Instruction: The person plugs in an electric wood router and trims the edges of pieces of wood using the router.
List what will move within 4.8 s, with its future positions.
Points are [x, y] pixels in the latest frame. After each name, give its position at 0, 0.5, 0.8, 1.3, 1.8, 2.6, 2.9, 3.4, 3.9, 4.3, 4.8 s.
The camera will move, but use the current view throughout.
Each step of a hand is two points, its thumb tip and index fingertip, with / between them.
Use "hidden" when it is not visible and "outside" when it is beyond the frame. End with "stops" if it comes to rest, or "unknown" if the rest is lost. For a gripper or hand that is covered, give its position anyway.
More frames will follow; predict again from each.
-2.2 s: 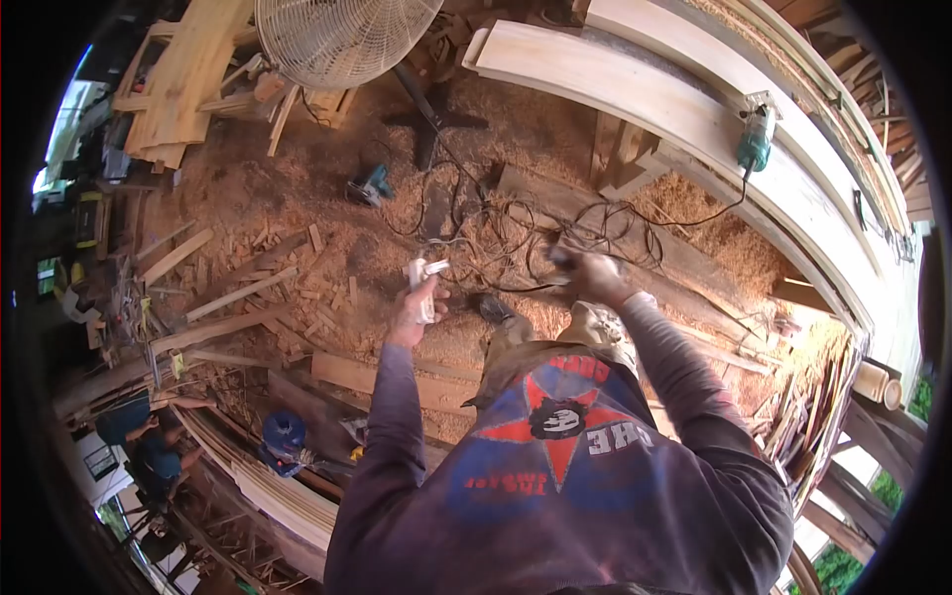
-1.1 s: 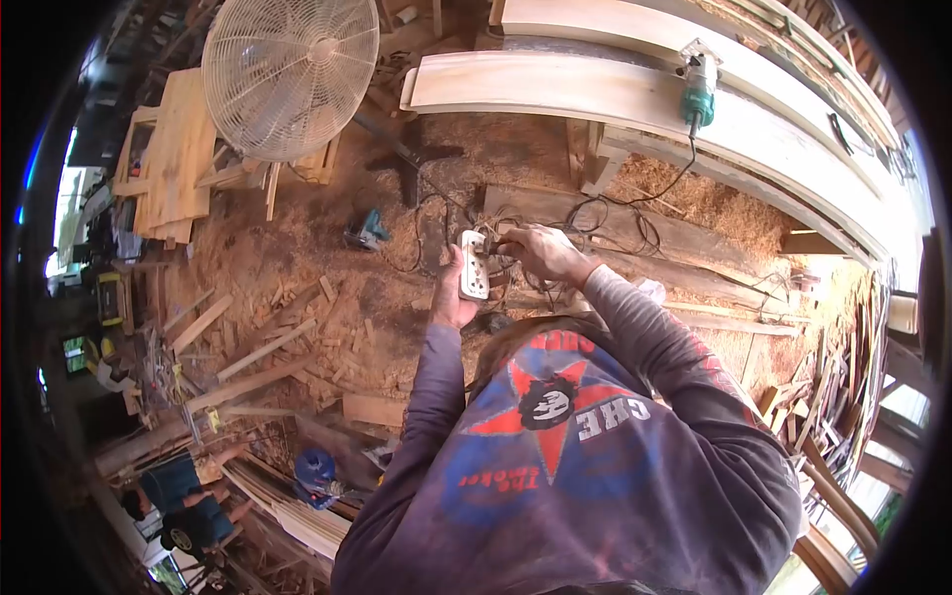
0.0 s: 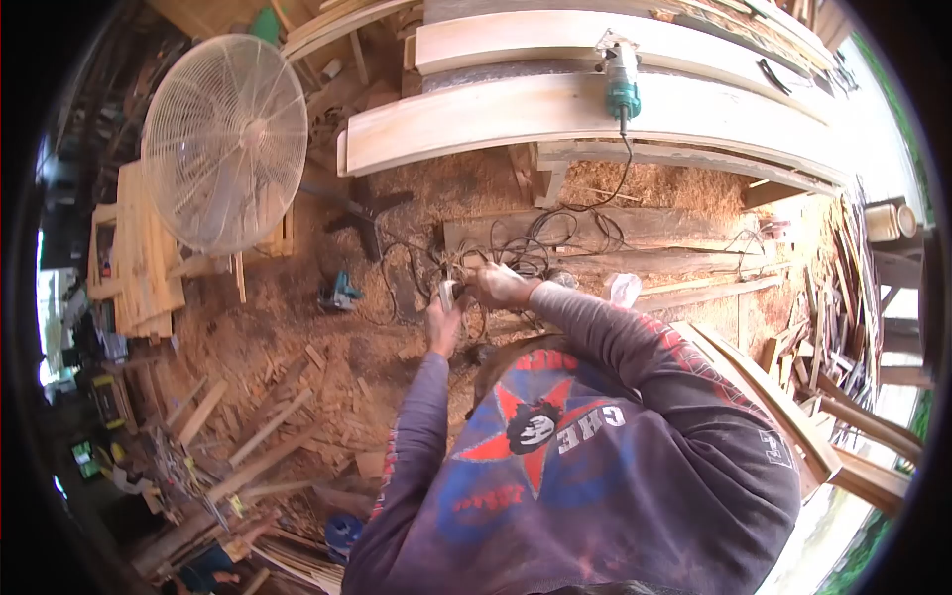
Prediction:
white power strip socket: [446, 295] [436, 237] [448, 210] hidden hidden hidden hidden hidden hidden hidden hidden
slotted wooden beam: hidden hidden hidden [790, 446] [790, 446] [792, 470] [780, 499] [795, 471] [602, 107] [473, 100] [500, 87]
left hand: [465, 293]/[456, 293] [429, 224]/[433, 225] [444, 192]/[446, 194] [520, 171]/[512, 181] [517, 288]/[511, 285] [738, 384]/[732, 374] [750, 477]/[739, 466] [745, 504]/[764, 470] [575, 199]/[563, 149] [423, 181]/[414, 146] [432, 137]/[429, 111]
right hand: [471, 296]/[465, 292] [665, 308]/[669, 306] [706, 324]/[704, 332] [645, 387]/[639, 393] [712, 488]/[712, 498] [756, 483]/[764, 492] [724, 535]/[722, 520] [692, 473]/[739, 504] [631, 304]/[670, 263] [652, 82]/[623, 60] [621, 81]/[605, 71]

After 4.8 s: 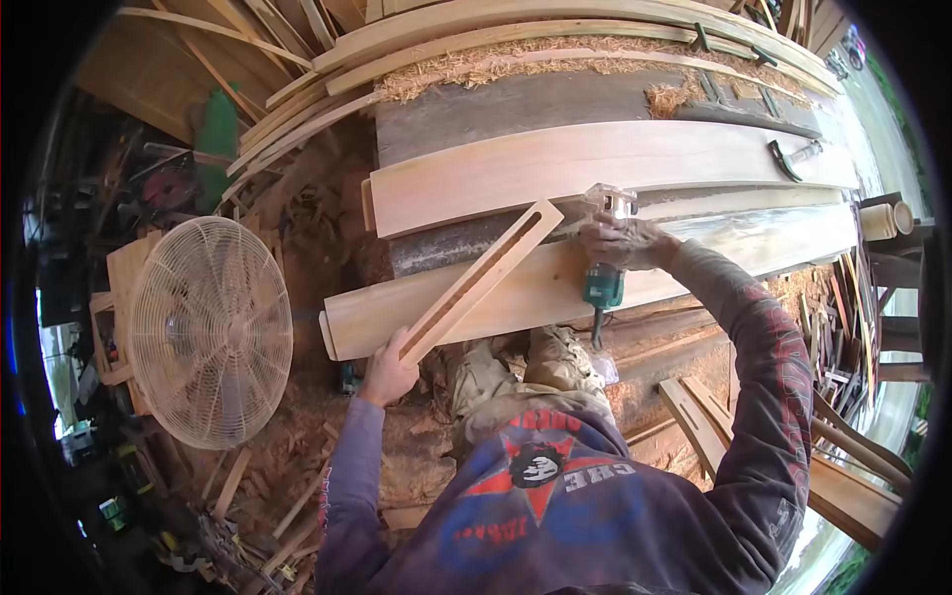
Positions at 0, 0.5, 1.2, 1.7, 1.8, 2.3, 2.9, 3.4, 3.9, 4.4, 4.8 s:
teal electric wood router: [607, 253] [609, 269] [571, 399] [536, 485] [522, 493] [524, 529] [493, 549] [495, 516] [460, 498] [430, 584] [400, 577]
slotted wooden beam: [473, 287] [520, 270] [531, 275] [548, 301] stops
left hand: [412, 362]/[404, 328] [442, 341]/[443, 297] [456, 342]/[461, 284] [550, 483]/[555, 449] [544, 524]/[554, 497] [520, 577]/[538, 548] [494, 582]/[547, 551] [509, 560]/[506, 520] [531, 521]/[513, 495] outside outside
right hand: [608, 258]/[590, 254] [602, 272]/[587, 267] [554, 401]/[569, 388] [543, 501]/[546, 469] [522, 503]/[528, 477] [480, 501]/[520, 517] [459, 557]/[484, 529] [483, 505]/[488, 501] [428, 501]/[452, 474] [457, 521]/[489, 524] [454, 536]/[468, 548]

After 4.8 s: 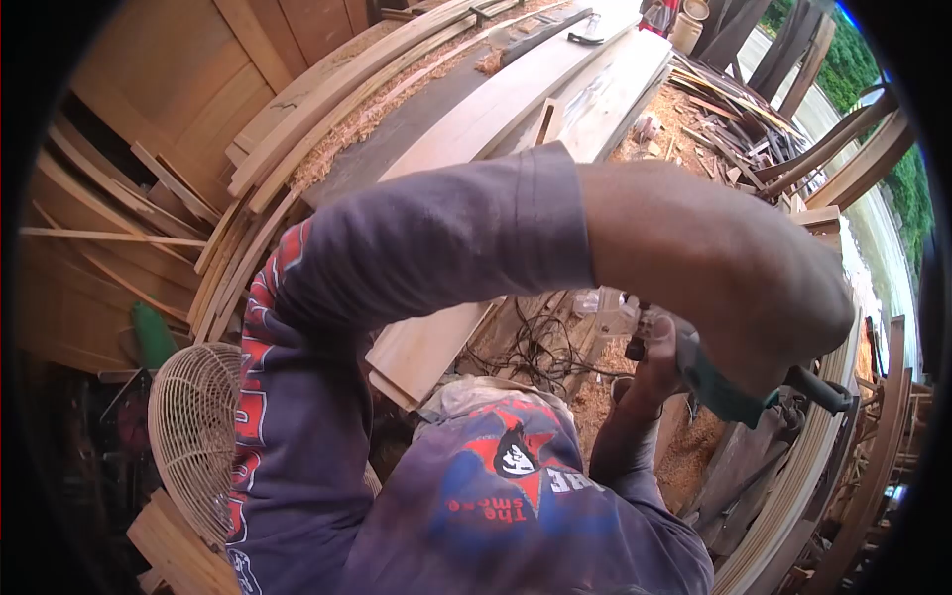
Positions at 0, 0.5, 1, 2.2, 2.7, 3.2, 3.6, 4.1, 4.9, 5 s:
teal electric wood router: [696, 357] [659, 361] [685, 310] [701, 399] [739, 333] [733, 362] [673, 315] [565, 273] [544, 254] [545, 236]
slotted wooden beam: [543, 131] [543, 131] [543, 131] [543, 131] [543, 131] [543, 131] [543, 131] [524, 199] stops
left hand: [733, 384]/[726, 350] [676, 357]/[678, 326] [692, 290]/[757, 253] [711, 455]/[824, 367] [766, 373]/[808, 302] [749, 406]/[815, 363] [685, 235]/[691, 177] [545, 193]/[512, 164] [517, 171]/[522, 168] [510, 176]/[525, 174]
right hand: [671, 316]/[689, 303] [641, 305]/[657, 293] [633, 297]/[678, 271] [641, 346]/[683, 301] [672, 298]/[720, 278] [710, 326]/[726, 292] [632, 305]/[713, 298] [528, 272]/[558, 248] [504, 249]/[541, 226] [508, 233]/[544, 209]

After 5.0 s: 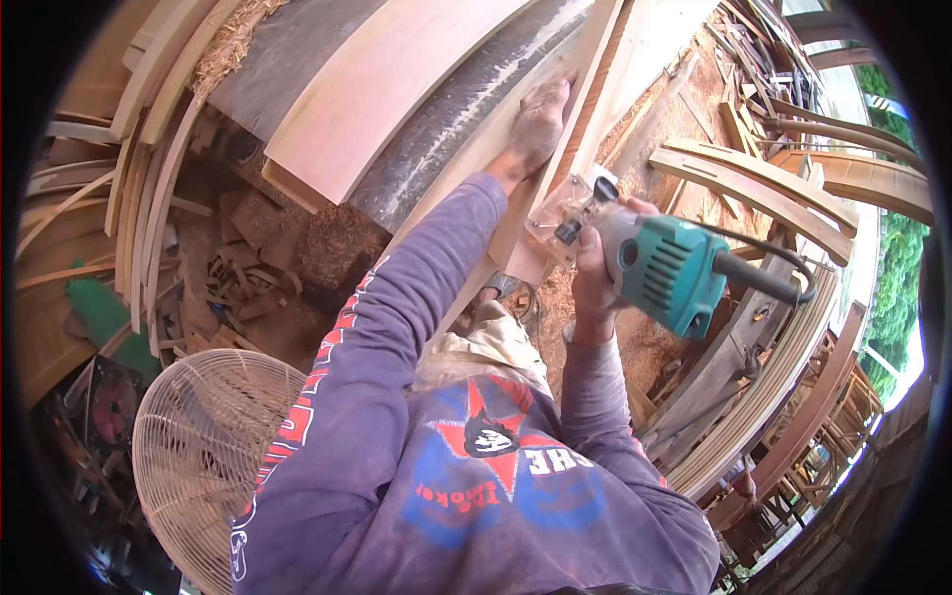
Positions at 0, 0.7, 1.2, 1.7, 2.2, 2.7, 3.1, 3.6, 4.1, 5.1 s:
teal electric wood router: [640, 259] [680, 167] [593, 335] [651, 231] [594, 341] [688, 138] [705, 58] outside outside outside
slotted wooden beam: [577, 119] [581, 125] [573, 121] [576, 124] [572, 125] [585, 121] [591, 99] [597, 94] [599, 83] [596, 83]
left hand: [562, 83]/[577, 77] [603, 78]/[567, 59] [620, 108]/[576, 50] [622, 104]/[601, 50] [623, 107]/[577, 45] [556, 121]/[561, 112] [567, 212]/[543, 133] [563, 208]/[539, 128] [565, 211]/[542, 131] [565, 216]/[541, 135]
right hand: [580, 229]/[644, 205] [629, 147]/[671, 130] [542, 310]/[614, 276] [579, 213]/[618, 189] [543, 317]/[622, 289] [634, 119]/[652, 114] [666, 40]/[683, 41] outside outside outside

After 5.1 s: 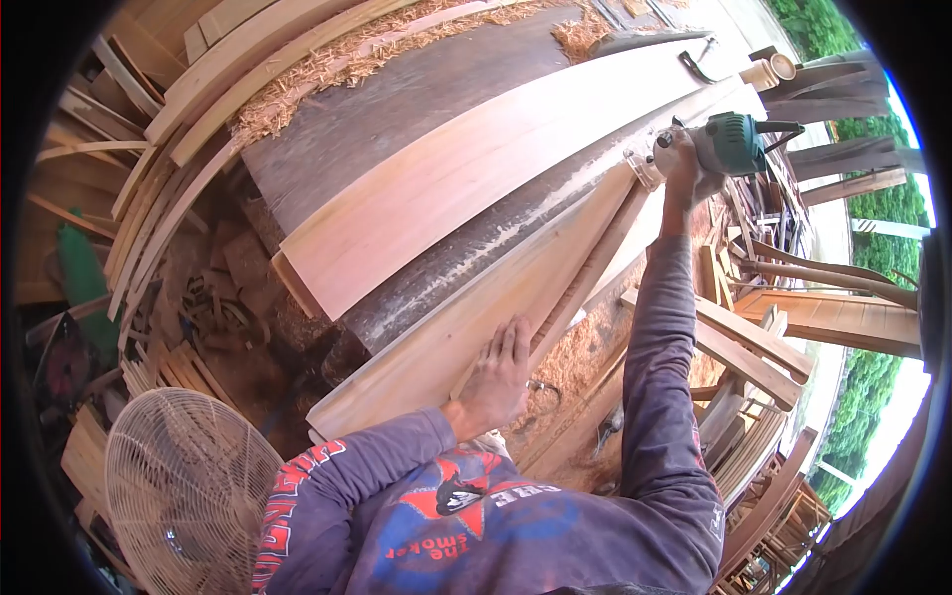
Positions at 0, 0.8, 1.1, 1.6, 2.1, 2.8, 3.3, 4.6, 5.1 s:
teal electric wood router: [708, 150] [705, 141] [700, 140] [684, 168] [652, 231] [620, 282] [558, 391] [489, 469] [494, 498]
slotted wooden beam: [580, 268] [581, 270] [583, 269] [571, 292] [551, 321] [532, 319] [535, 334] [529, 342] [552, 314]
left hand: [520, 384]/[518, 318] [520, 382]/[516, 319] [521, 381]/[518, 322] [518, 379]/[515, 321] [524, 381]/[506, 346] [476, 411]/[464, 380] [461, 408]/[451, 365] [552, 352]/[525, 265] [549, 363]/[558, 274]
right hand: [680, 134]/[695, 128] [676, 128]/[696, 120] [673, 129]/[694, 119] [654, 158]/[678, 144] [615, 226]/[637, 209] [573, 306]/[637, 259] [511, 393]/[537, 375] [448, 471]/[463, 435] [489, 494]/[481, 460]

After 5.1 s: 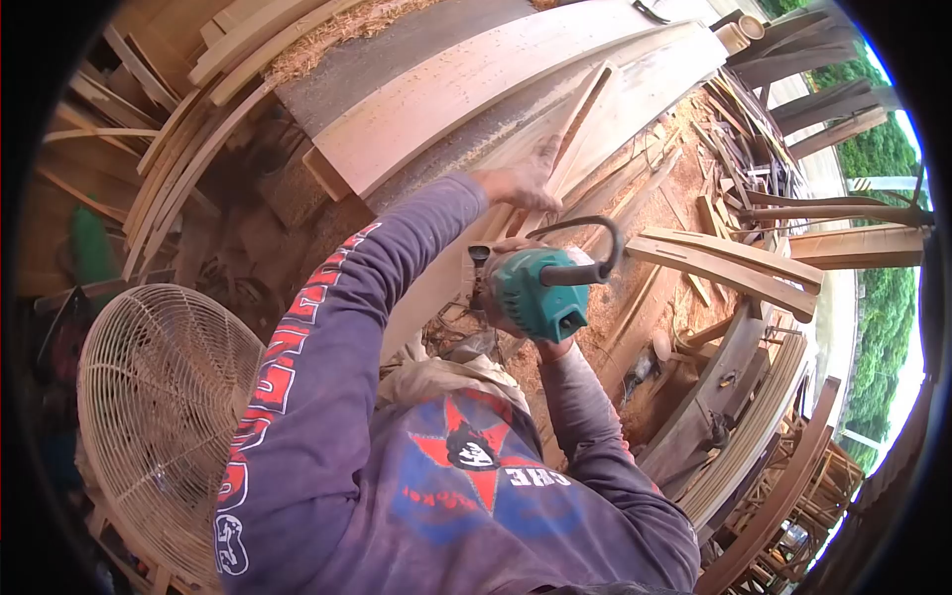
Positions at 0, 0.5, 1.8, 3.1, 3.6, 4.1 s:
teal electric wood router: [528, 290] [544, 291] [631, 352] [535, 301] [568, 278] [674, 246]
left hand: [560, 206]/[552, 129] [560, 207]/[550, 137] [559, 206]/[552, 133] [564, 199]/[541, 139] [540, 180]/[530, 163] [506, 185]/[486, 177]
right hand: [522, 278]/[509, 244] [496, 293]/[531, 249] [586, 347]/[628, 314] [496, 311]/[524, 264] [514, 295]/[526, 265] [642, 237]/[668, 219]

